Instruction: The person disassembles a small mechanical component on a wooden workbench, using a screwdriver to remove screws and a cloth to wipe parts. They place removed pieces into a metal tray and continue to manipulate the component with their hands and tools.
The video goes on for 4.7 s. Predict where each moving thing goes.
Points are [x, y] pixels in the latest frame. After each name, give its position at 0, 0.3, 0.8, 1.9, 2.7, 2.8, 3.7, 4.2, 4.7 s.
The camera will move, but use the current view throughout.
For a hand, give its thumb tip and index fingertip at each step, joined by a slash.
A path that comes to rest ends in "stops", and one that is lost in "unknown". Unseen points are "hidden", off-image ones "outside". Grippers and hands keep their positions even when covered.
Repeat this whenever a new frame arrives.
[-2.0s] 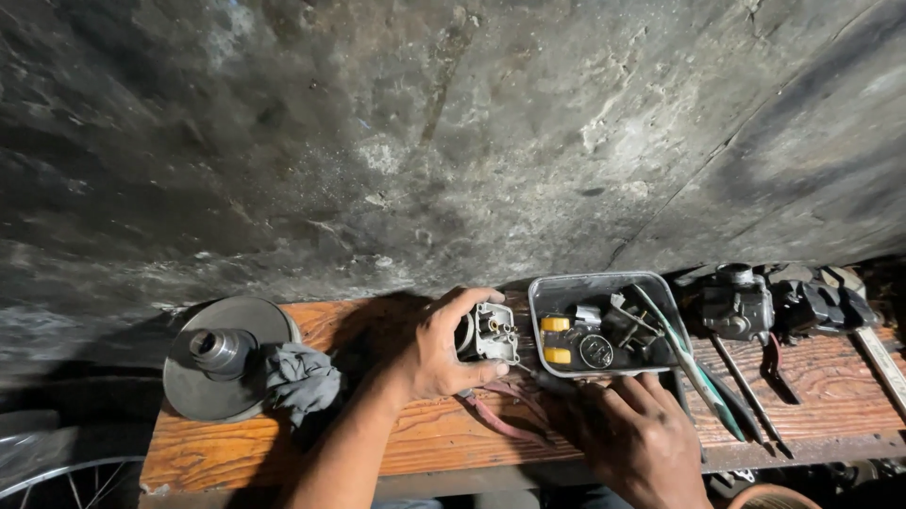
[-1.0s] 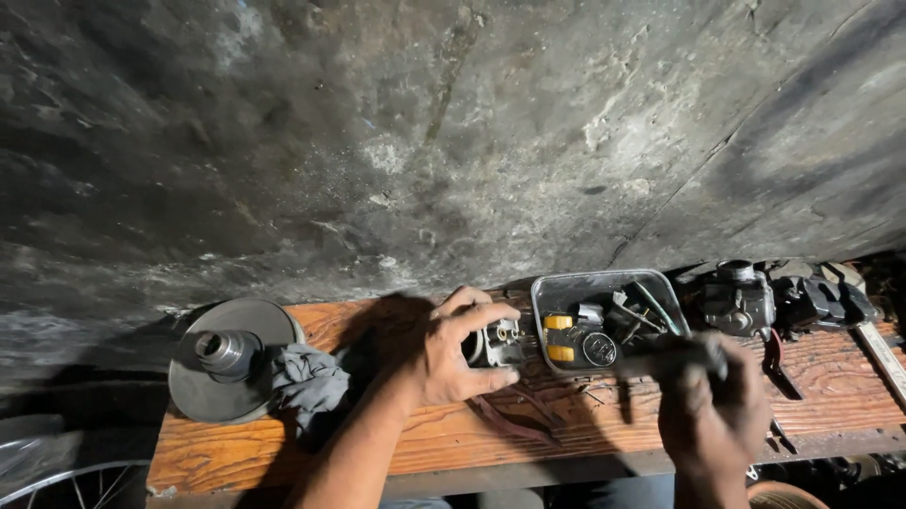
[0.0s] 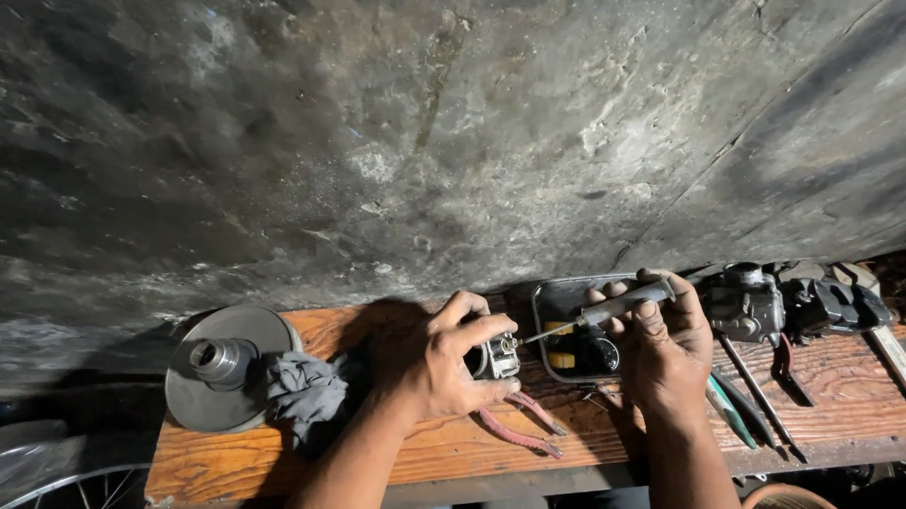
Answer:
small metal carburetor body: [494, 356] [494, 356] [495, 356] [496, 357] [512, 359] [513, 360] [510, 359] [505, 355] [495, 347]
left hand: [514, 389]/[512, 328] [515, 389]/[513, 326] [516, 387]/[514, 326] [517, 386]/[515, 326] [536, 381]/[525, 330] [537, 381]/[526, 331] [533, 385]/[524, 334] [526, 384]/[520, 333] [514, 376]/[510, 325]
right hand: [647, 307]/[648, 280] [646, 309]/[646, 282] [646, 310]/[648, 284] [628, 315]/[660, 289] [725, 284]/[680, 297] [718, 281]/[685, 290] [691, 277]/[673, 291] [711, 265]/[658, 278] [634, 276]/[668, 245]

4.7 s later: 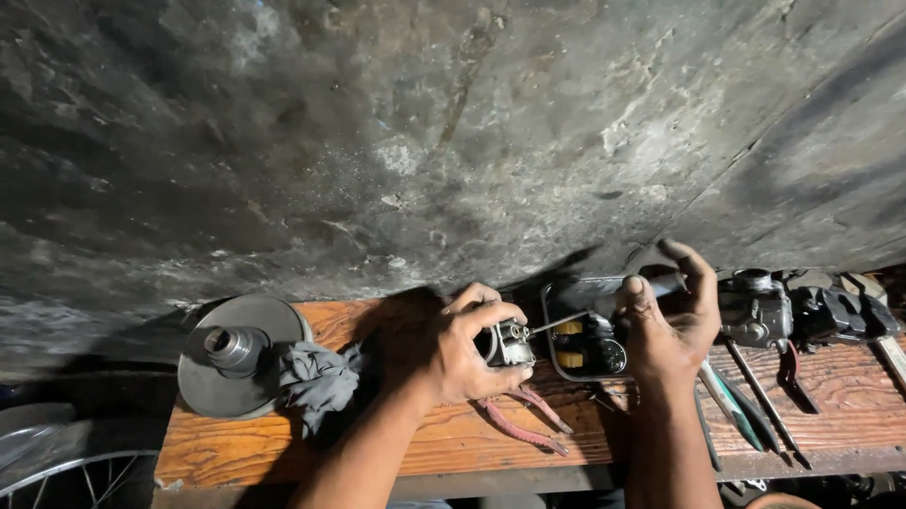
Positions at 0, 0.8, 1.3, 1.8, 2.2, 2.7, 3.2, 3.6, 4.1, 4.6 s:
right hand: [646, 278]/[681, 248] [636, 291]/[692, 247] [638, 289]/[685, 252] [637, 291]/[686, 263] [651, 292]/[693, 266] [646, 290]/[686, 262] [653, 290]/[689, 266] [658, 292]/[690, 270] [654, 292]/[690, 268] [649, 286]/[691, 258]

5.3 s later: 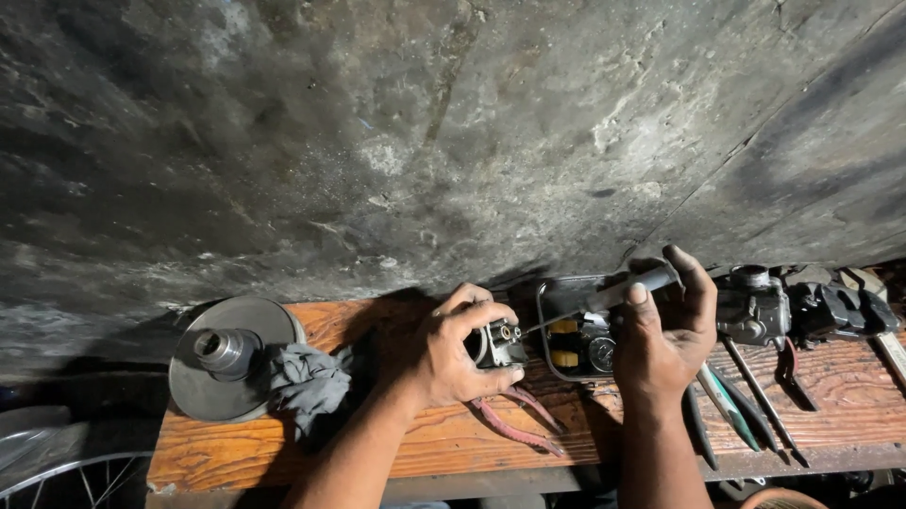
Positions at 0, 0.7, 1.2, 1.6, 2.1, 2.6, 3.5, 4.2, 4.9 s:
gray-handled screwdriver: [604, 298] [605, 299] [607, 302] [608, 300] [608, 300] [610, 301] [607, 298] [606, 297] [668, 309]
right hand: [640, 286]/[679, 256] [646, 286]/[683, 259] [654, 291]/[689, 264] [654, 289]/[683, 261] [651, 291]/[683, 265] [652, 297]/[684, 271] [650, 291]/[681, 263] [651, 292]/[681, 267] [678, 287]/[689, 252]

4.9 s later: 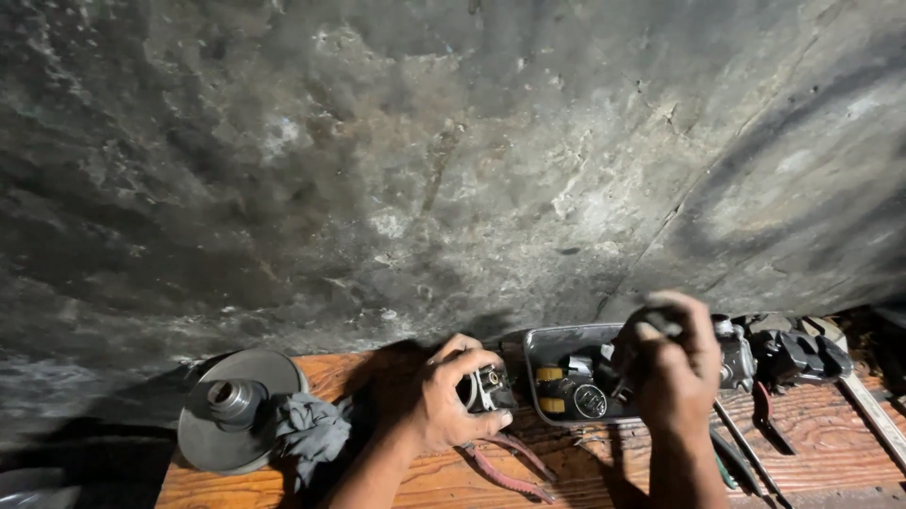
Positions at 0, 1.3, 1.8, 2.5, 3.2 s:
right hand: [644, 333]/[650, 303] [527, 386]/[521, 382] [563, 377]/[563, 365] [568, 373]/[565, 365] [599, 348]/[600, 346]

